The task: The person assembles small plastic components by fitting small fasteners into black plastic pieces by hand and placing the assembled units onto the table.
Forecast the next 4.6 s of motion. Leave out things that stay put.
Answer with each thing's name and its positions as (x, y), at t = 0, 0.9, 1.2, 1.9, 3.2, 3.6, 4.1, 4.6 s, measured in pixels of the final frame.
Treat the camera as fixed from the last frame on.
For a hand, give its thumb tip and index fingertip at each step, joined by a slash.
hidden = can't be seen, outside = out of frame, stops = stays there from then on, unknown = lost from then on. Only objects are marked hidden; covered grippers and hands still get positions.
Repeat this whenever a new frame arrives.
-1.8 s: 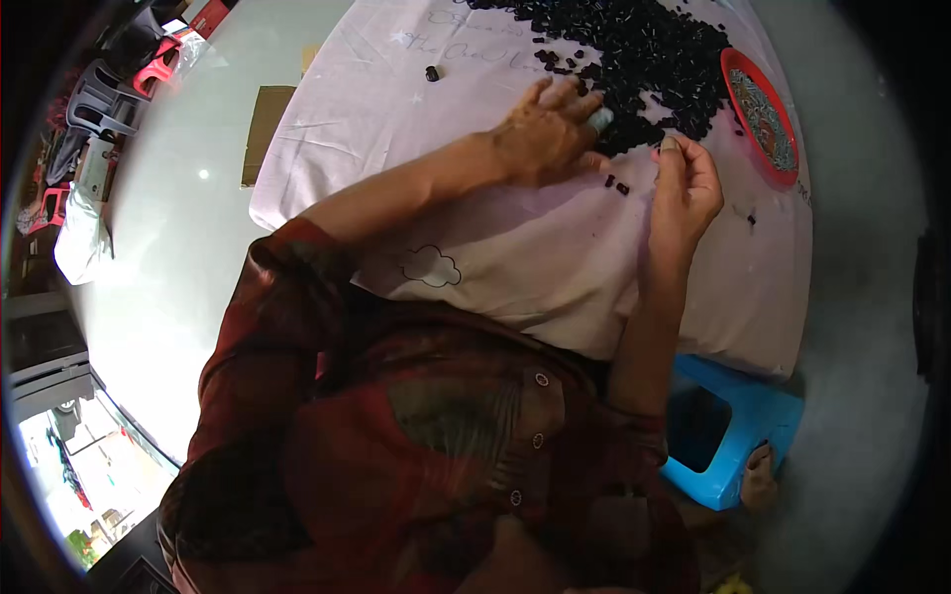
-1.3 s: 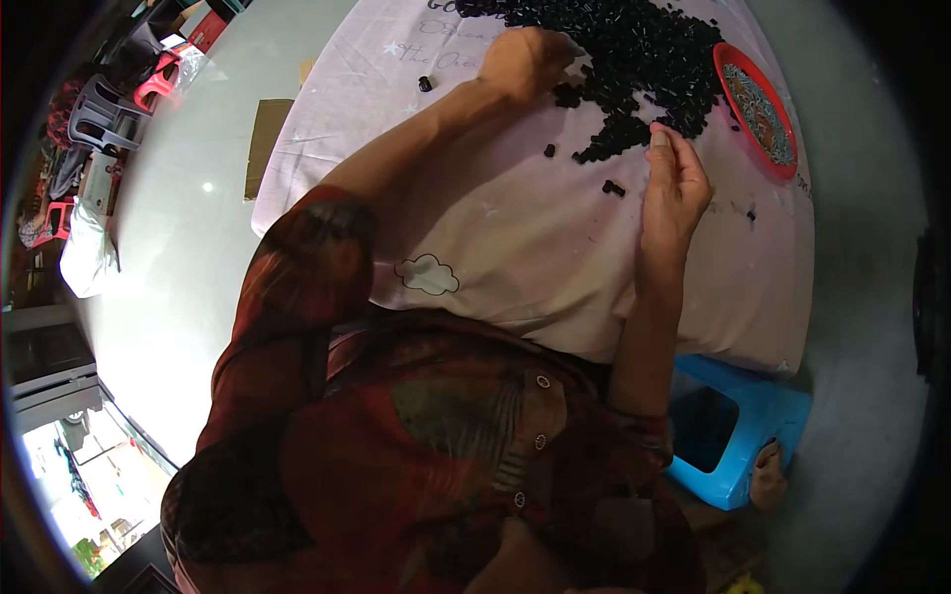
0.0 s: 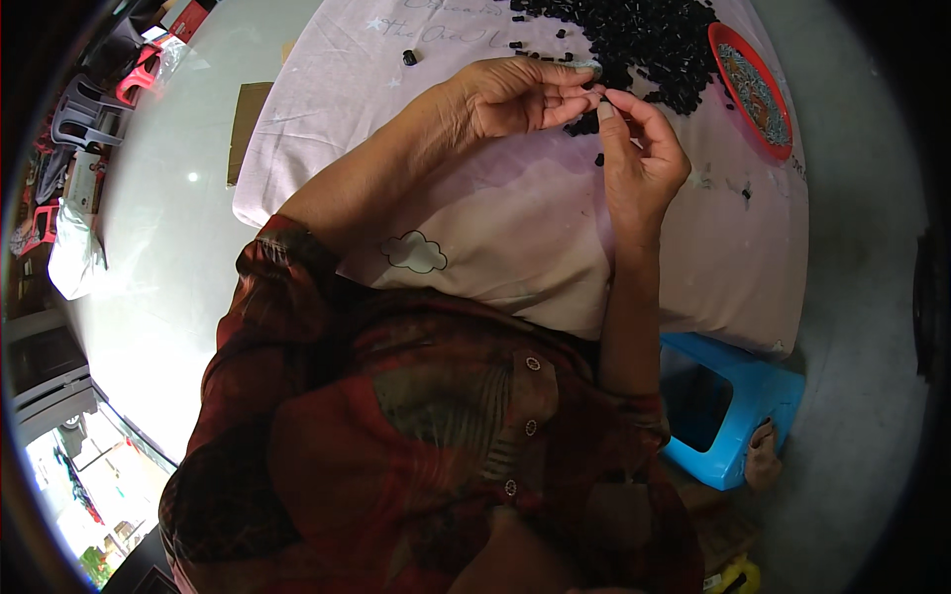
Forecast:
small black plastic piece: (603, 99) (595, 103) (592, 103) (585, 106) hidden hidden hidden (412, 57)
left hand: (583, 69)/(590, 79) (581, 83)/(585, 91) (580, 86)/(582, 95) (573, 85)/(583, 100) (559, 136)/(560, 155) (560, 126)/(555, 160) (474, 66)/(470, 66) (514, 101)/(512, 83)
right hand: (605, 106)/(610, 93) (597, 112)/(605, 98) (593, 110)/(601, 99) (581, 115)/(595, 91) (552, 142)/(553, 119) (548, 144)/(547, 118) (634, 140)/(639, 119) (714, 178)/(723, 176)

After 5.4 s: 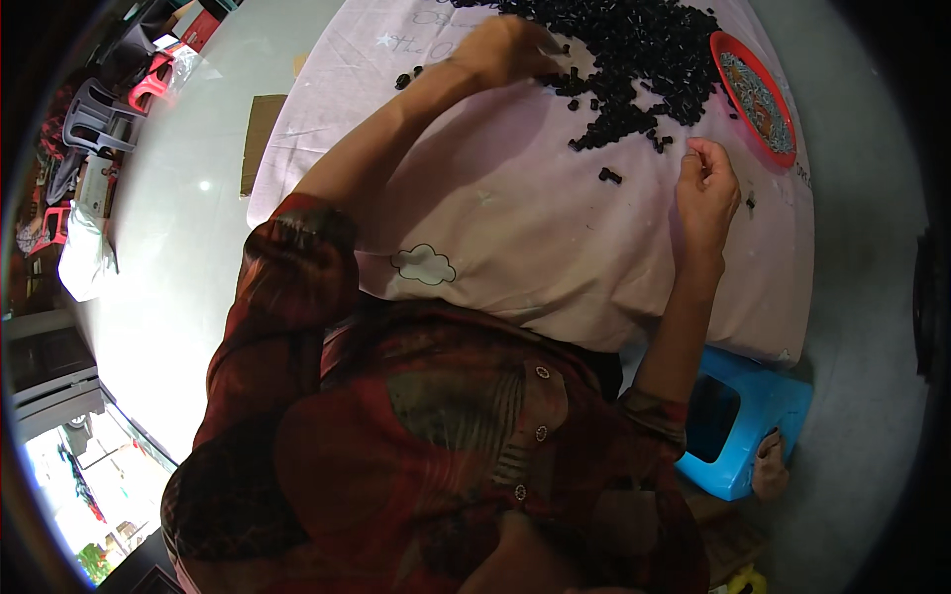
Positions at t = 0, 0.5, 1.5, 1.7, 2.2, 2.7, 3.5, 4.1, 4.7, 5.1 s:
small black plastic piece: hidden (558, 61) (590, 109) (591, 112) (586, 108) (584, 117) (585, 126) (658, 127) (657, 125) (650, 125)
left hand: (548, 62)/(551, 51) (566, 50)/(553, 70) (581, 106)/(588, 90) (579, 108)/(588, 90) (569, 101)/(585, 101) (573, 106)/(578, 105) (580, 119)/(572, 121) (573, 78)/(580, 71) (565, 71)/(570, 58) (585, 86)/(588, 75)
right hand: (694, 154)/(694, 143) (670, 139)/(668, 122) (614, 117)/(618, 103) (615, 119)/(616, 106) (608, 119)/(609, 105) (598, 125)/(604, 106) (585, 134)/(589, 112) (658, 130)/(662, 121) (657, 127)/(660, 114) (648, 128)/(651, 117)

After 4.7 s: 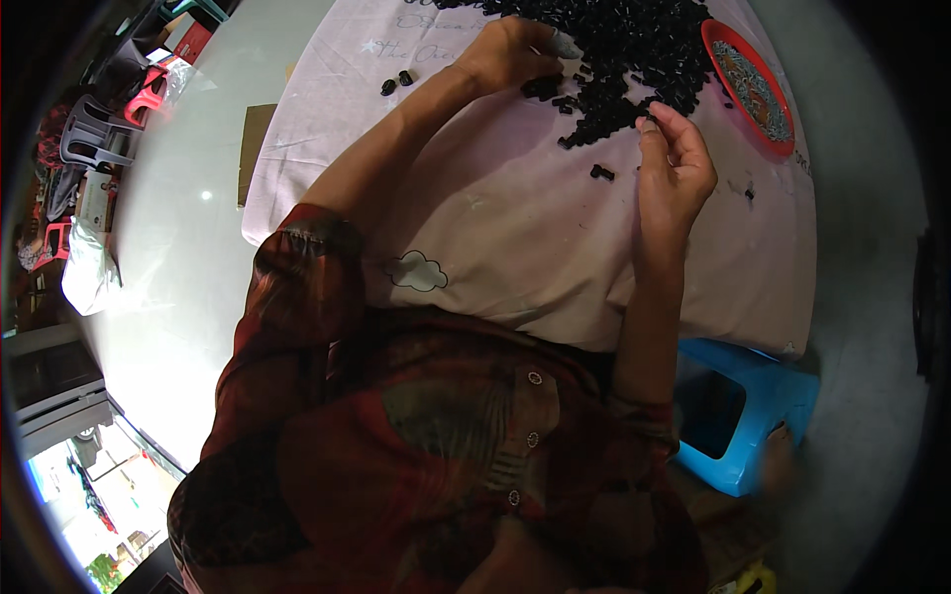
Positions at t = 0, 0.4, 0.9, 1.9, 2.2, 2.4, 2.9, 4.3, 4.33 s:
small black plastic piece: (649, 119) (641, 119) (641, 119) (634, 120) (634, 120) (635, 121) (642, 121) (598, 117) (599, 118)
left hand: (553, 67)/(558, 54) (574, 82)/(577, 71) (536, 65)/(538, 50) (563, 129)/(576, 117) (591, 78)/(590, 72) (590, 66)/(592, 62) (590, 59)/(588, 43) (574, 127)/(579, 115) (574, 127)/(580, 115)
right hand: (649, 121)/(652, 107) (640, 123)/(643, 110) (640, 123)/(644, 113) (633, 126)/(637, 115) (634, 127)/(637, 117) (635, 127)/(636, 117) (643, 125)/(647, 113) (600, 126)/(608, 107) (600, 127)/(607, 108)

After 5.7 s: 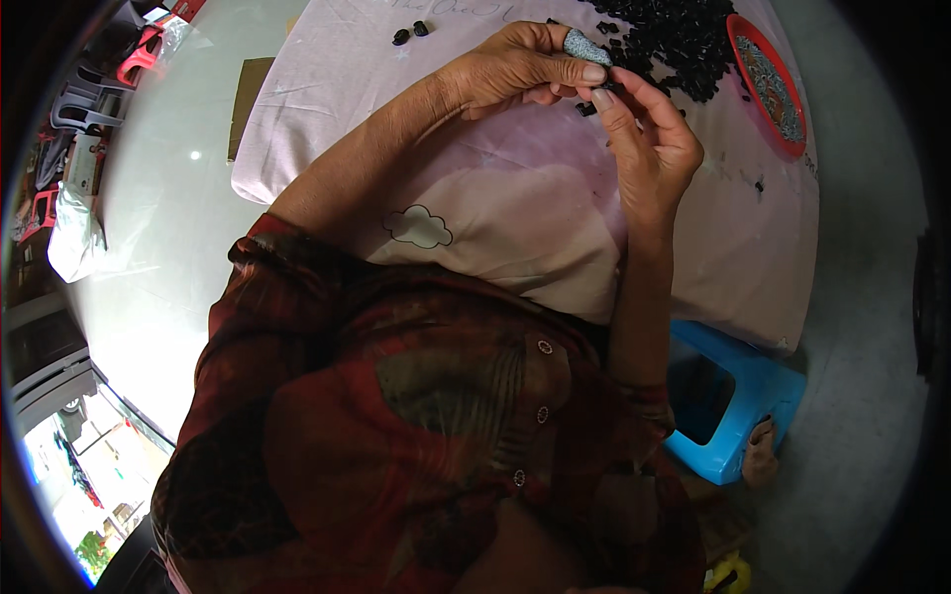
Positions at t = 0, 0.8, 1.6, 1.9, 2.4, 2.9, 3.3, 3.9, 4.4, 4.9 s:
small black plastic piece: (609, 86) hidden hidden (431, 19) (413, 34) stops
small black plastic piece: hidden hidden hidden hidden hidden (580, 59) (599, 72) (602, 87) (591, 97) (586, 102)
left hand: (596, 72)/(596, 72) (597, 117)/(580, 133) (576, 115)/(582, 124) (443, 30)/(444, 14) (553, 68)/(557, 56) (576, 54)/(576, 63) (590, 62)/(599, 71) (592, 74)/(600, 75) (592, 88)/(600, 95) (593, 90)/(587, 87)
right hand: (601, 94)/(613, 69) (583, 119)/(593, 101) (560, 132)/(579, 108) (705, 135)/(711, 124) (697, 132)/(701, 125) (670, 106)/(668, 95) (637, 92)/(634, 78) (616, 94)/(621, 70) (596, 108)/(603, 86) (588, 109)/(594, 88)

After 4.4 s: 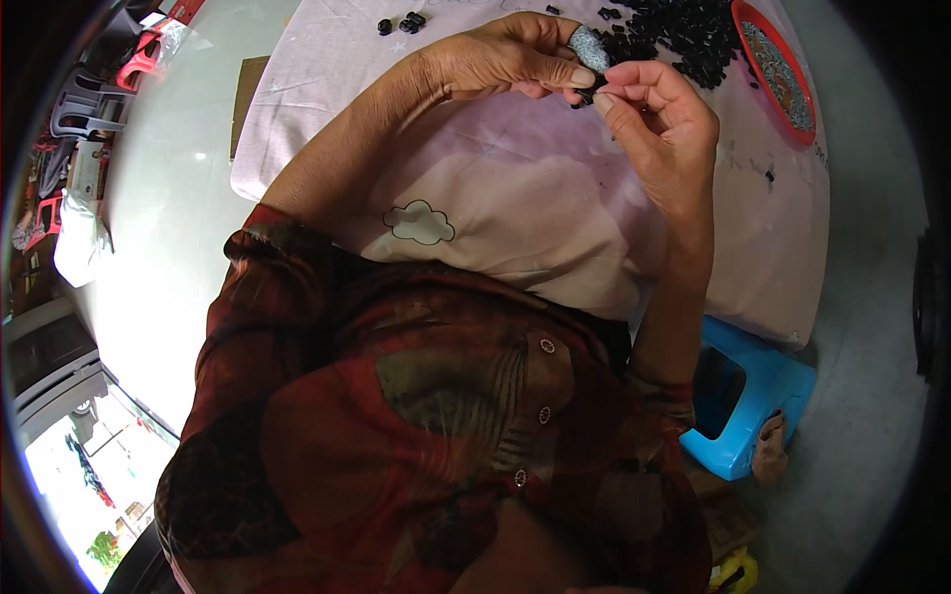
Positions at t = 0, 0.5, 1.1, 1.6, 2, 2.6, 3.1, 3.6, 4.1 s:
small black plastic piece: (597, 83) (590, 90) (704, 96) (694, 90) (687, 89) (669, 76) (635, 75) stops
small black plastic piece: hidden hidden hidden hidden hidden (632, 42) (621, 52) (632, 64) (633, 62)
left hand: (598, 74)/(606, 81) (599, 77)/(593, 74) (619, 63)/(624, 44) (611, 20)/(620, 13) (629, 42)/(633, 28) (628, 31)/(634, 43) (614, 38)/(624, 49) (624, 50)/(629, 61) (623, 56)/(627, 70)
right hand: (602, 95)/(609, 72) (594, 97)/(600, 75) (708, 101)/(700, 88) (700, 93)/(698, 82) (691, 96)/(691, 86) (678, 88)/(682, 77) (637, 86)/(646, 72) stops

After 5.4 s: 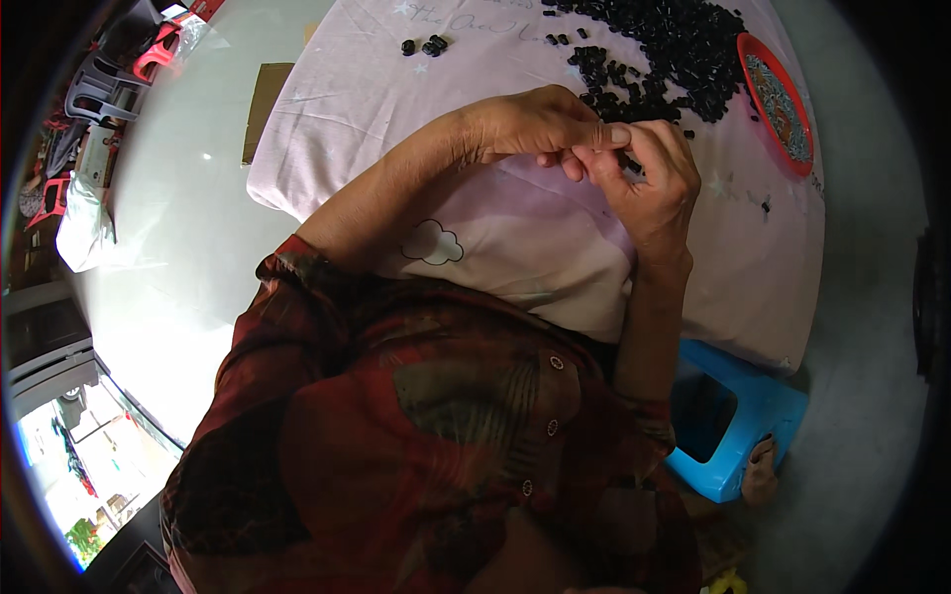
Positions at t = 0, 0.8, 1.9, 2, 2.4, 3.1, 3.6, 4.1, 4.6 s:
small black plastic piece: hidden hidden (613, 101) (618, 99) (623, 110) (624, 110) (624, 119) (619, 115) (703, 146)
left hand: (629, 137)/(601, 164) (594, 135)/(594, 154) (608, 105)/(606, 104) (608, 105)/(609, 104) (611, 109)/(614, 114) (610, 95)/(613, 107) (608, 110)/(608, 115) (607, 113)/(604, 119) (638, 124)/(624, 101)
right hand: (605, 142)/(618, 133) (595, 145)/(598, 121) (720, 151)/(719, 136) (705, 140)/(700, 123) (643, 123)/(639, 105) (631, 124)/(637, 108) (628, 127)/(641, 114) (618, 131)/(627, 110) (699, 143)/(705, 136)

